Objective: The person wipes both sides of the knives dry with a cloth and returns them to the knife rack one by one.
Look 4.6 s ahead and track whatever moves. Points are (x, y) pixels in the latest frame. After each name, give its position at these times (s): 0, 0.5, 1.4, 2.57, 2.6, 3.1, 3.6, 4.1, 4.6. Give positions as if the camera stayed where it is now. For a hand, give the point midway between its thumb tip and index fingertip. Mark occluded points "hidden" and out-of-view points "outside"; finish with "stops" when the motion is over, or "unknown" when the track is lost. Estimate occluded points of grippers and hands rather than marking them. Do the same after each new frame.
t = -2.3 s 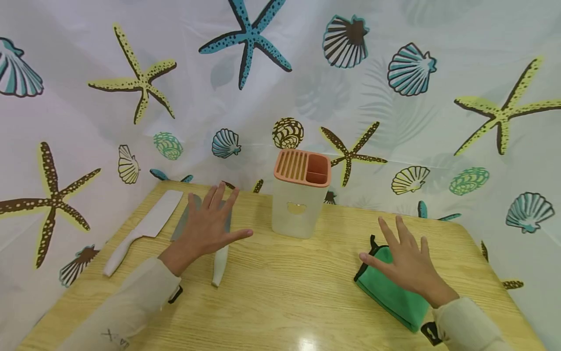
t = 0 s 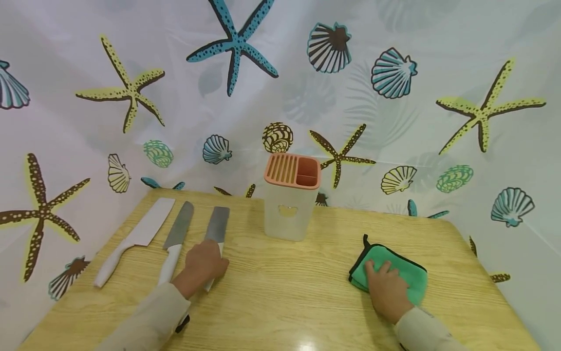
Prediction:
small cleaver with rectangular gray blade and cream handle: (216, 235) (214, 229) (210, 206) (276, 230) (278, 230) (290, 226) (305, 248) (301, 232) (302, 237)
green cloth with black trim: (389, 274) (390, 273) (393, 258) (343, 220) (339, 221) (301, 237) (330, 200) (306, 244) (308, 234)
left hand: (223, 258) (214, 240) (210, 230) (284, 259) (286, 259) (292, 263) (302, 276) (295, 266) (298, 267)
right hand: (370, 267) (372, 268) (391, 244) (345, 215) (339, 216) (306, 245) (328, 211) (305, 250) (308, 242)

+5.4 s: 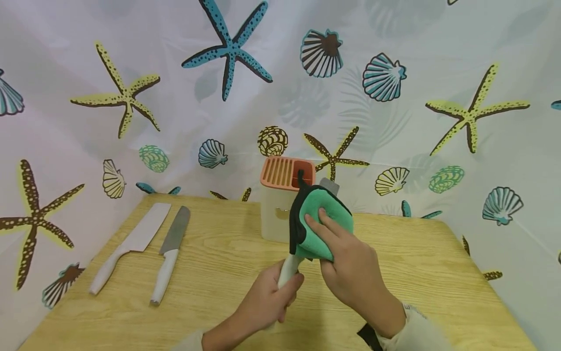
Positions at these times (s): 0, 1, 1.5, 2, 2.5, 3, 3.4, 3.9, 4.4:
green cloth with black trim: (321, 223) (325, 206) (310, 232) (303, 247) (312, 234) (334, 203) (324, 222) (317, 245) (329, 201)
right hand: (318, 232) (316, 215) (309, 239) (303, 256) (309, 243) (327, 215) (318, 233) (312, 255) (323, 212)

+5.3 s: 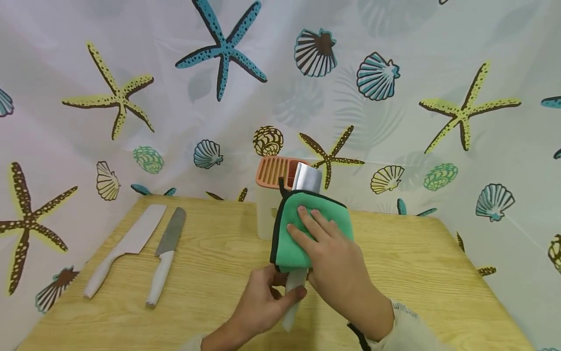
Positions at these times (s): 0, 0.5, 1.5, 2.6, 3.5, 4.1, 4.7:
small cleaver with rectangular gray blade and cream handle: (300, 239) (302, 241) (300, 232) (298, 228) (317, 243) (302, 225) (303, 218)
green cloth with black trim: (311, 230) (322, 195) (305, 248) (302, 254) (331, 222) (306, 252) (296, 293)
left hand: (305, 274) (307, 272) (297, 273) (296, 271) (312, 278) (304, 272) (296, 263)
right hand: (305, 239) (319, 205) (304, 257) (299, 261) (327, 231) (307, 260) (296, 300)

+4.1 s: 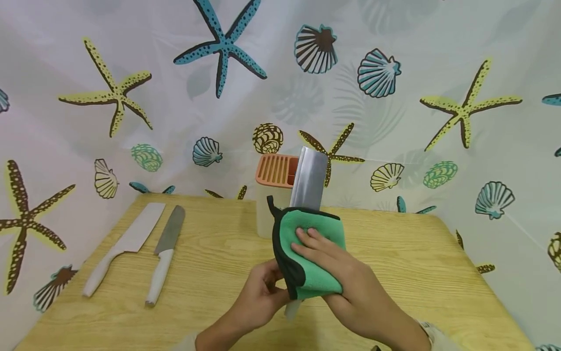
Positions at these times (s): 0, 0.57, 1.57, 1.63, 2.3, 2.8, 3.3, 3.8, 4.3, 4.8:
small cleaver with rectangular gray blade and cream handle: (302, 223) (304, 216) (317, 248) (316, 248) (326, 253) (311, 236) (277, 211) (259, 198) (255, 198) (259, 177)
green cloth with black trim: (309, 252) (298, 293) (321, 255) (320, 257) (369, 196) (394, 229) (385, 273) (383, 280) stops
left hand: (305, 270) (297, 261) (323, 287) (322, 289) (318, 297) (302, 274) (281, 238) (258, 206) (254, 197) (262, 172)
right hand: (308, 259) (297, 299) (320, 250) (318, 253) (371, 198) (393, 224) (360, 263) (304, 189) stops

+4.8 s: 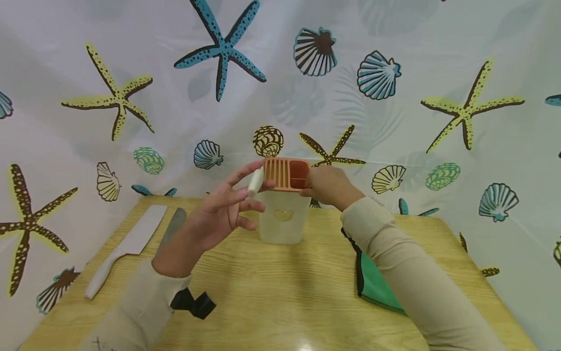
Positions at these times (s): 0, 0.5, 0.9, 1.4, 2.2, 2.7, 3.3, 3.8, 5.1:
small cleaver with rectangular gray blade and cream handle: (258, 179) (262, 147) (265, 131) (264, 133) (263, 153) (263, 157) stops
santoku knife with curved gray blade and white handle: (170, 234) (170, 234) (170, 234) (170, 234) (170, 234) (170, 234) (170, 234) (170, 234) (164, 246)
left hand: (260, 175) (270, 145) (272, 130) (271, 134) (270, 154) (269, 160) (233, 196) (183, 243) (169, 273)
right hand: (306, 194) (306, 194) (307, 191) (307, 194) (306, 193) (305, 192) (306, 191) (354, 254) (375, 275)

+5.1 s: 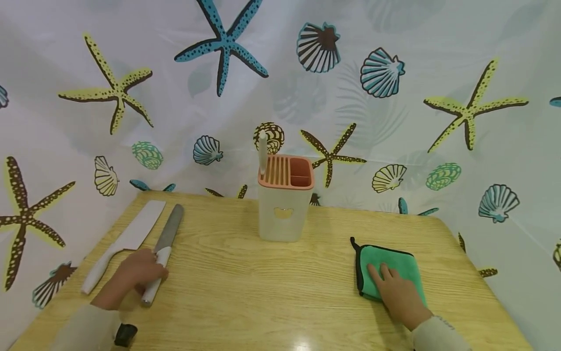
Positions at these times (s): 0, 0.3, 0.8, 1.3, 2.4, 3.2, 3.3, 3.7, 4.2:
santoku knife with curved gray blade and white handle: (164, 245) (172, 245) (186, 233) (215, 240) (274, 275) (285, 268) (292, 269) (297, 269) (285, 250)
green cloth with black trim: (388, 273) (388, 271) (386, 266) (383, 263) (320, 249) (301, 244) (308, 233) (315, 219) (294, 269)
left hand: (168, 269) (181, 263) (206, 251) (220, 258) (272, 305) (291, 301) (293, 305) (294, 307) (288, 286)
right hand: (374, 274) (374, 271) (383, 261) (381, 251) (317, 240) (302, 249) (308, 237) (313, 224) (295, 267)

